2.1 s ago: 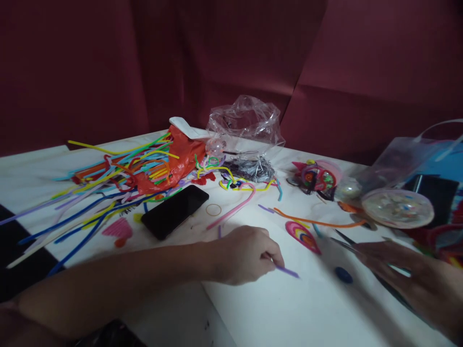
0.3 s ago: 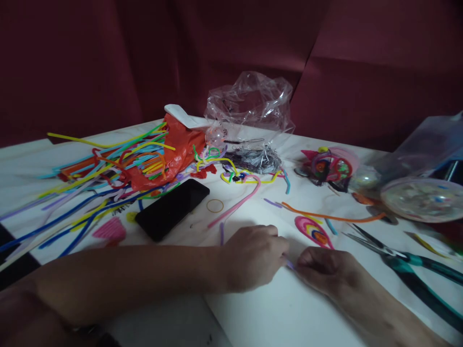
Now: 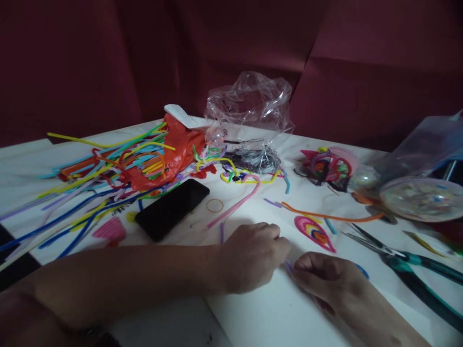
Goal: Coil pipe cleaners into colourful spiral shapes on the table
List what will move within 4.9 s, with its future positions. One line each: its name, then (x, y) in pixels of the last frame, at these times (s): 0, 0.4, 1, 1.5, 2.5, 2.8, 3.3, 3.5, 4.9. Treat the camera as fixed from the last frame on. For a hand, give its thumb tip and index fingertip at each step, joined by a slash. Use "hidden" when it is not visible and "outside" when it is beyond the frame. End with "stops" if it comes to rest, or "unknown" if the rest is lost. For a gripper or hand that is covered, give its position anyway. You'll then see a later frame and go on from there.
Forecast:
short purple pipe cleaner: (289, 267) (295, 274) (293, 255) (286, 254) (282, 255) (282, 255) (282, 254) (282, 254) (285, 257)
left hand: (281, 256)/(275, 259) (285, 263)/(295, 268) (293, 278)/(283, 234) (285, 277)/(280, 243) (278, 261)/(280, 251) (276, 258)/(282, 254) (275, 255)/(278, 255) (276, 255)/(276, 256) (281, 262)/(275, 252)
right hand: (291, 269)/(301, 282) (290, 267)/(299, 281) (294, 248)/(305, 266) (293, 255)/(295, 264) (288, 253)/(283, 253) (288, 254)/(283, 252) (288, 256)/(286, 256) (288, 256)/(283, 256) (293, 254)/(283, 249)

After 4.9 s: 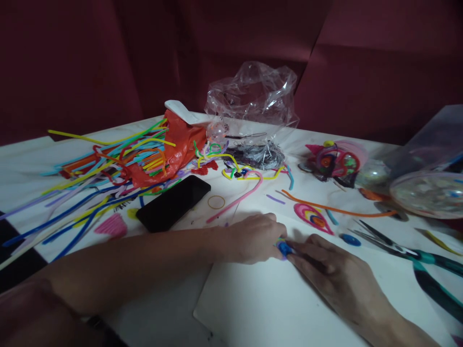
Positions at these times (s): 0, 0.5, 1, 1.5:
right hand: (296, 252)/(286, 246) (296, 255)/(287, 251) (297, 252)/(286, 251) (299, 252)/(292, 261)

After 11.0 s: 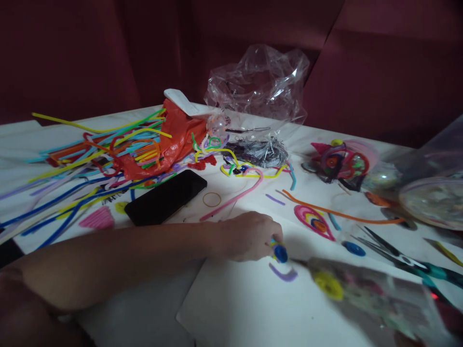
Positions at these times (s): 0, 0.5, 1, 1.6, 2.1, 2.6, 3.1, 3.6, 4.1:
short purple pipe cleaner: (285, 277) (285, 277) (285, 277) (278, 263) (283, 260) stops
left hand: (271, 250)/(280, 250) (273, 253)/(279, 250) (270, 250)/(277, 249) (270, 250)/(277, 253) (274, 260)/(276, 254) (277, 258)/(277, 252) (274, 256)/(276, 253) (269, 253)/(278, 252) (270, 253)/(274, 252)

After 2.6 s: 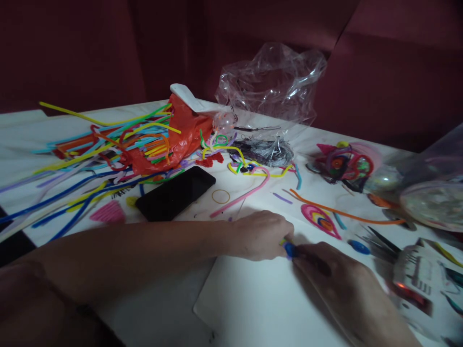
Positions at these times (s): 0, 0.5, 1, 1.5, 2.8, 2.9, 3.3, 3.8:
left hand: (289, 254)/(287, 248) (286, 252)/(287, 249) (281, 249)/(289, 249) stops
right hand: (304, 257)/(296, 256) (302, 257)/(293, 254) (324, 254)/(312, 258) (300, 257)/(290, 258) (298, 254)/(291, 255) (298, 255)/(291, 255) (298, 256)/(292, 257) (295, 254)/(289, 260)

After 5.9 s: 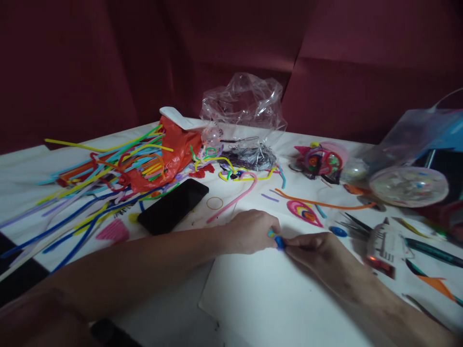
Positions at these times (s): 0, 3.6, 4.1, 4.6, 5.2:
hot pink pipe cleaner: hidden hidden (402, 276) (291, 245) (269, 227)
left hand: (278, 246)/(279, 238) (277, 243)/(273, 234) (278, 258)/(276, 232) (290, 253)/(282, 252) (263, 237)/(263, 238)

